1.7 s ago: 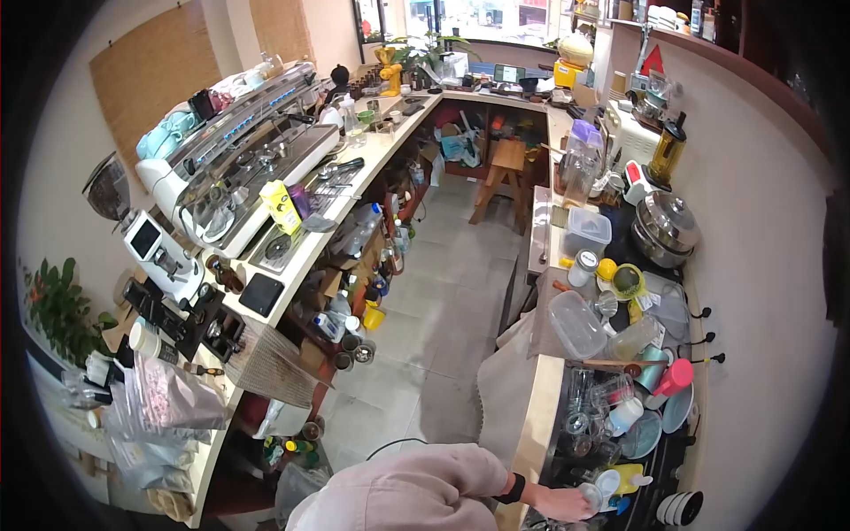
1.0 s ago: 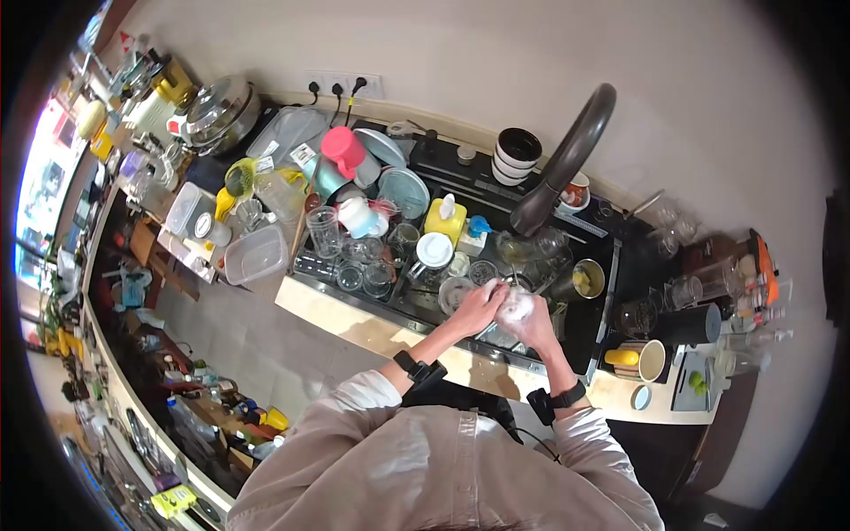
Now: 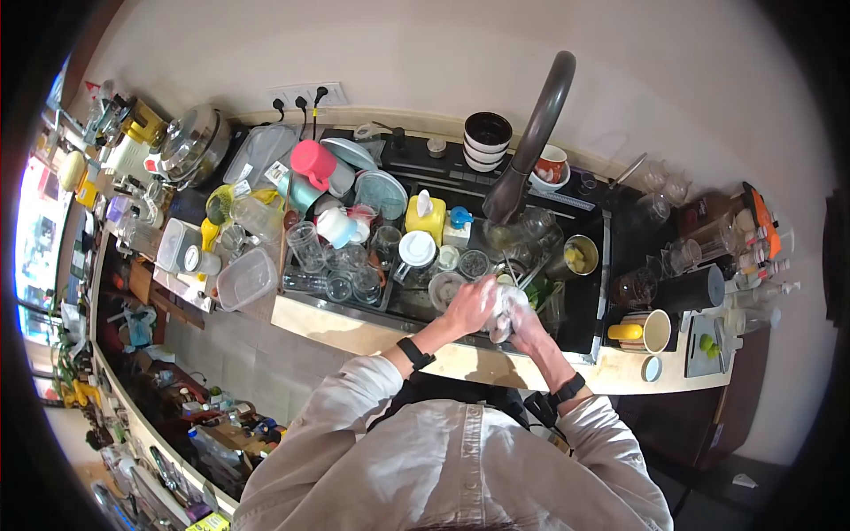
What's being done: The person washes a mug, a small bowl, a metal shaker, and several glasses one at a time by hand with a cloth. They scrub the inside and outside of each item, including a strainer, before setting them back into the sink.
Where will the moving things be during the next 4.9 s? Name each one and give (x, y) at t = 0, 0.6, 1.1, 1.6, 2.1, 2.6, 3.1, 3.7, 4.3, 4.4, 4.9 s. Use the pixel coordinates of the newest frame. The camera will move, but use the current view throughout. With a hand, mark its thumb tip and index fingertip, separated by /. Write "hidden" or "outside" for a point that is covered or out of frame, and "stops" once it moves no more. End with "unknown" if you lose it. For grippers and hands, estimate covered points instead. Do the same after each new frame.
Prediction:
soapy brown sponge cloth: (505, 316) (501, 299) (560, 297) (551, 296) (539, 294) (526, 292) (536, 282) (521, 321) (514, 303) (506, 320) (490, 310)
small clear glass cup: (498, 297) (476, 292) (446, 290) stops
small clear glass cup: hidden hidden hidden hidden hidden (512, 286) (500, 283) (512, 301) (502, 288) (500, 294) (483, 301)
left hand: (493, 289)/(492, 285) (474, 278)/(467, 279) (466, 294)/(456, 282) (475, 293)/(470, 289) (466, 289)/(458, 285) (506, 280)/(500, 274) (490, 269)/(500, 281) (512, 307)/(512, 294) (495, 292)/(493, 292) (490, 294)/(488, 293) (472, 280)/(477, 294)
right hand: (504, 296)/(496, 298) (497, 297)/(493, 293) (560, 309)/(560, 300) (552, 333)/(550, 329) (543, 326)/(544, 325) (510, 287)/(511, 288) (525, 293)/(530, 277) (514, 301)/(508, 305) (504, 307)/(501, 303) (503, 301)/(497, 301) (482, 309)/(486, 301)

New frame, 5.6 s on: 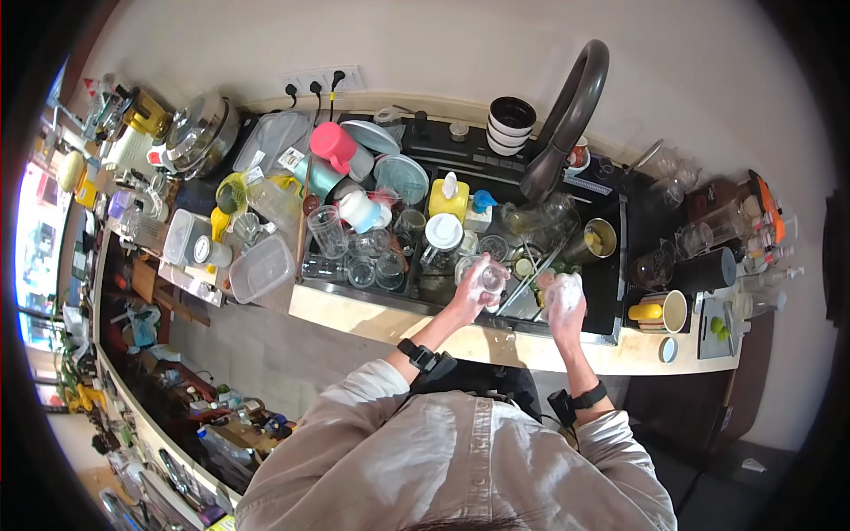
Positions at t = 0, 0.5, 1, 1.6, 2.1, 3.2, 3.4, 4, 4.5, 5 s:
soapy brown sponge cloth: (558, 288) (566, 294) (562, 265) (544, 250) (546, 254) (610, 296) (587, 289) (569, 277) (557, 280) (566, 276)
clear glass mug with handle: (527, 222) (527, 222) (527, 222) (527, 222) (536, 236) (556, 257) (555, 257) (549, 262) (550, 274) (564, 271)
left hand: (486, 260)/(502, 276) (485, 280)/(477, 268) (539, 267)/(532, 266) (529, 274)/(521, 275) (523, 277)/(514, 279) (555, 250)/(538, 243) (567, 268)/(551, 238) (538, 237)/(539, 245) (553, 252)/(542, 253) (568, 249)/(554, 246)
right hand: (555, 289)/(553, 296) (563, 296)/(565, 297) (552, 265)/(560, 261) (538, 244)/(539, 238) (548, 244)/(545, 250) (613, 287)/(612, 286) (595, 275)/(593, 281) (577, 274)/(565, 267) (547, 289)/(542, 271) (554, 282)/(550, 259)

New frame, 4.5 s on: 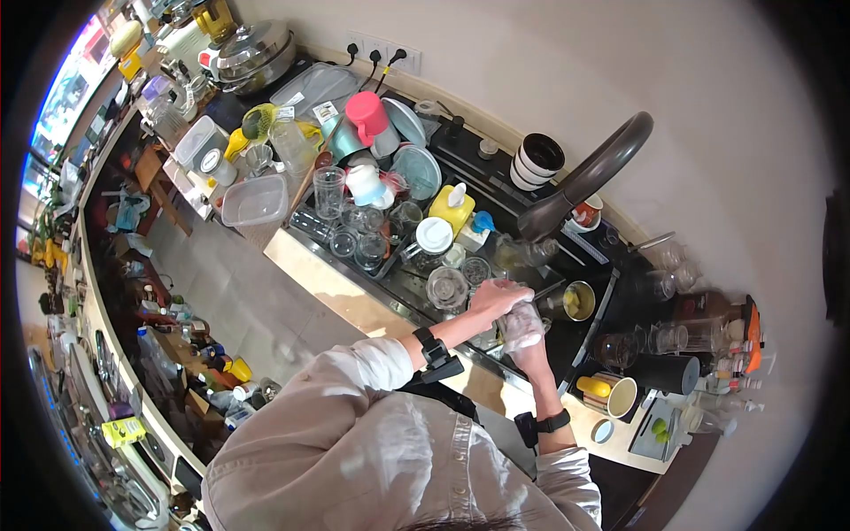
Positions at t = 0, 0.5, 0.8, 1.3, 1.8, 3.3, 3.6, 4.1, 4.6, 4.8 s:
soapy brown sponge cloth: (521, 323) (532, 322) (530, 320) (527, 322) (520, 325) (555, 319) (557, 315) (535, 312) (562, 316) (555, 317)
clear glass mug with handle: (517, 315) (531, 316) (531, 316) (529, 319) (523, 323) (541, 320) (531, 314) (528, 323) (530, 310) (534, 306)
left hand: (528, 295)/(517, 292) (543, 297)/(532, 290) (539, 295)/(544, 290) (535, 297)/(533, 297) (530, 298)/(529, 300) (534, 338)/(544, 309) (531, 331)/(536, 303) (537, 345)/(538, 314) (544, 295)/(541, 288) (540, 291)/(532, 284)
right hand: (508, 327)/(510, 308) (517, 323)/(523, 300) (543, 310)/(532, 295) (526, 316)/(526, 299) (512, 321)/(517, 303) (563, 300)/(558, 309) (557, 302)/(555, 304) (529, 305)/(538, 311) (554, 325)/(565, 319) (531, 321)/(554, 318)

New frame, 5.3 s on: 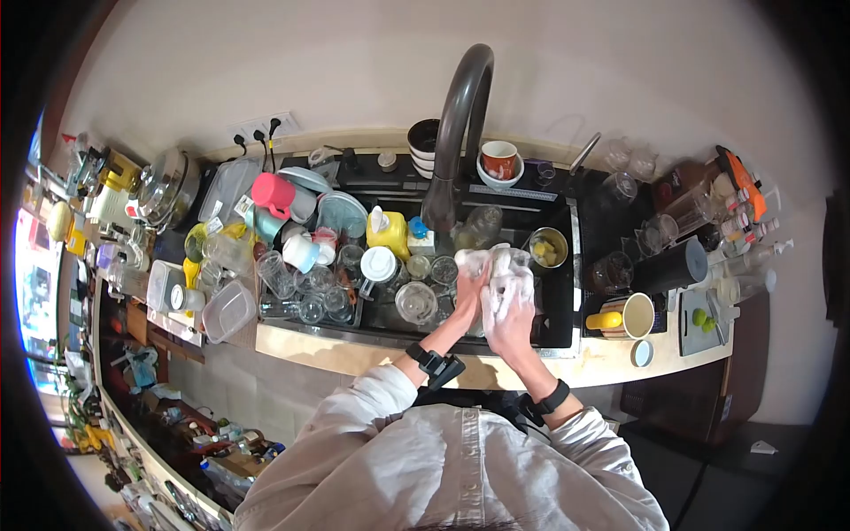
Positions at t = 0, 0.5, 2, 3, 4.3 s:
soapy brown sponge cloth: (511, 276) (522, 284) (515, 299) (518, 282) (565, 279)
clear glass mug with handle: (493, 272) (487, 270) (505, 295) (496, 289) (464, 301)
left hand: (490, 260)/(484, 256) (473, 244)/(491, 248) (493, 275)/(500, 286) (467, 273)/(481, 277) (471, 319)/(471, 319)
right hand: (493, 287)/(510, 272) (510, 295)/(528, 277) (510, 276)/(506, 272) (540, 273)/(525, 260) (573, 279)/(607, 268)

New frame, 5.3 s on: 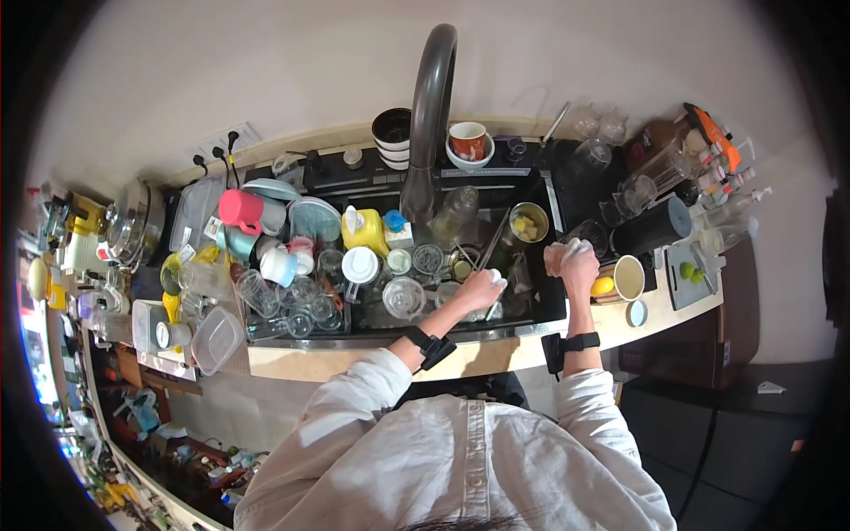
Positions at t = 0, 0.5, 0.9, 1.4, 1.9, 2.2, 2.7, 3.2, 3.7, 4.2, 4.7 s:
soapy brown sponge cloth: (558, 259) (558, 265) (544, 275) (481, 308) (521, 282) (507, 270) (493, 270) (493, 268) (495, 262) (493, 268) (496, 274)
ribbed glass tumbler: (587, 239) (585, 245) (560, 253) (477, 269) (460, 257) (472, 258) (468, 261) (470, 261) (469, 262) (471, 270) (477, 273)
left hand: (504, 282)/(493, 287) (523, 270)/(525, 279) (517, 257)/(525, 267) (462, 250)/(477, 262) (467, 248)/(449, 237) (464, 238)/(454, 242) (464, 238)/(460, 240) (459, 236)/(459, 237) (473, 253)/(457, 231) (468, 251)/(462, 248) (464, 251)/(471, 258)
right hand: (575, 239)/(576, 247) (578, 248)/(579, 252) (565, 257)/(567, 259) (497, 286)/(498, 279) (532, 271)/(535, 270) (512, 263)/(511, 261) (498, 239)/(468, 247) (503, 240)/(472, 243) (489, 240)/(477, 244) (486, 258)/(488, 259) (488, 272)/(488, 267)

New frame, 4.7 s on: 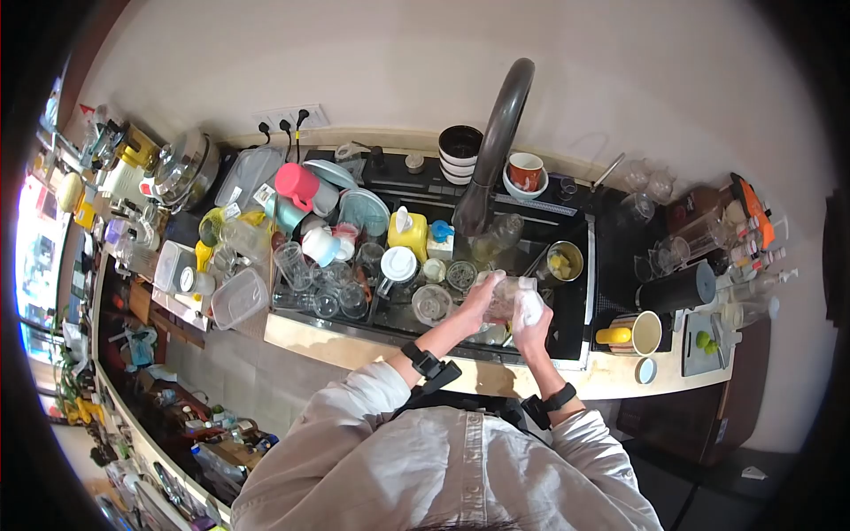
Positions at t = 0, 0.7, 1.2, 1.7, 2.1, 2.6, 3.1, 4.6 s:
soapy brown sponge cloth: (525, 301) (523, 300) (515, 306) (511, 308) (510, 311) (539, 305) (543, 314) (539, 318)
ribbed glass tumbler: (506, 297) (502, 298) (503, 311) (499, 312) (497, 321) (451, 327) (372, 347) (379, 354)
left hand: (500, 273)/(504, 281) (508, 292)/(498, 278) (503, 343)/(502, 314) (507, 340)/(504, 300) (506, 340)/(496, 295) (460, 354)/(448, 302) (397, 362)/(370, 328) (500, 318)/(493, 286)
right hand: (517, 297)/(518, 292) (527, 283)/(522, 287) (510, 295)/(509, 299) (505, 300)/(506, 306) (508, 295)/(506, 298) (562, 290)/(556, 290) (545, 316)/(549, 309) (534, 296)/(520, 299)

